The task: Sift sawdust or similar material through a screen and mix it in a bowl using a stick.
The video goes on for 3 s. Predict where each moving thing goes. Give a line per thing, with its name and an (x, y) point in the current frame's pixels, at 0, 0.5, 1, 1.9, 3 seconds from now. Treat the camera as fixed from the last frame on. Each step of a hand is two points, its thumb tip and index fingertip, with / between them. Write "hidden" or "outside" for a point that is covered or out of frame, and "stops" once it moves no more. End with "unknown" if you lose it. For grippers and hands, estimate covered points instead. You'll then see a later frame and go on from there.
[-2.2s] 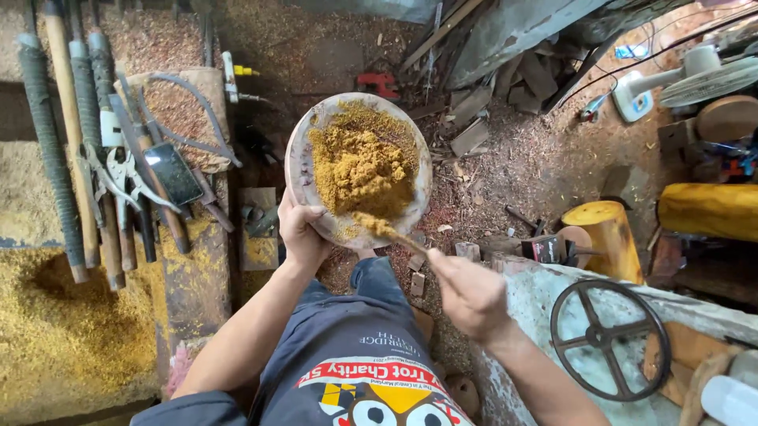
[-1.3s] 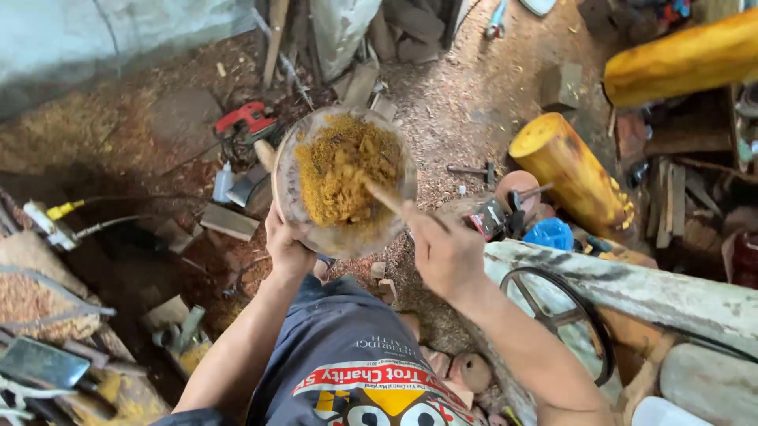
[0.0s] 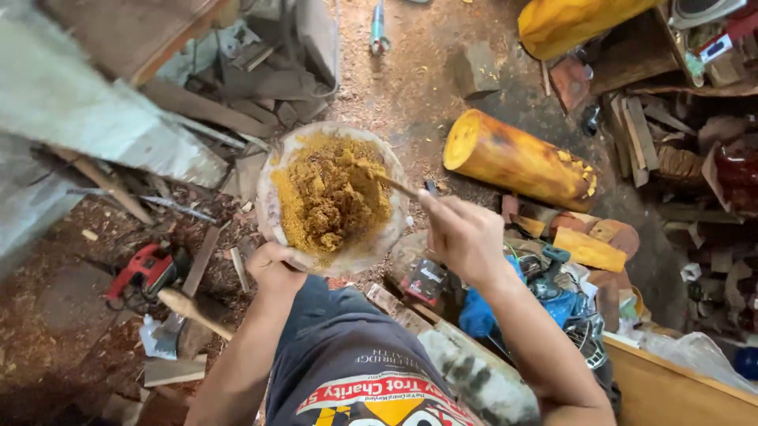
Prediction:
round bowl of yellow sawdust mix: (332, 199) (396, 129) (442, 29) outside outside
wooden stirring stick: (398, 187) (478, 120) (506, 20) outside outside
left hand: (281, 252)/(288, 210) (346, 159)/(355, 123) (397, 42)/(409, 18) outside outside
right hand: (430, 225)/(419, 201) (507, 159)/(501, 129) (528, 68)/(527, 30) outside outside

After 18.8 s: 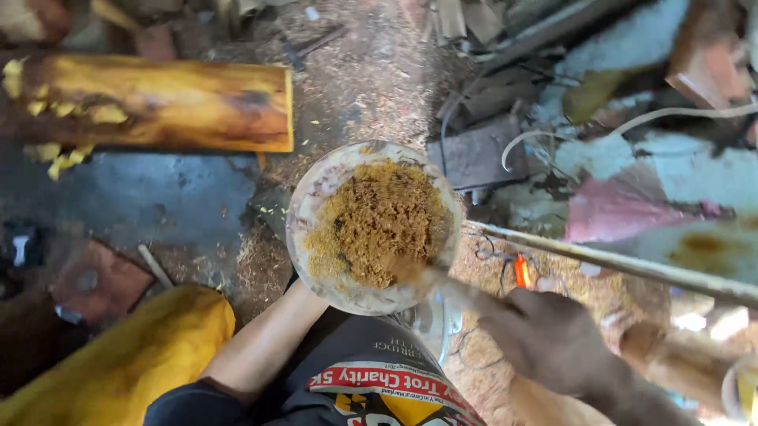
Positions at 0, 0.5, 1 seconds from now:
wooden stirring stick: (438, 282) (361, 269) (148, 174)
right hand: (483, 321)/(466, 285) (403, 282)/(386, 263) (198, 201)/(161, 172)

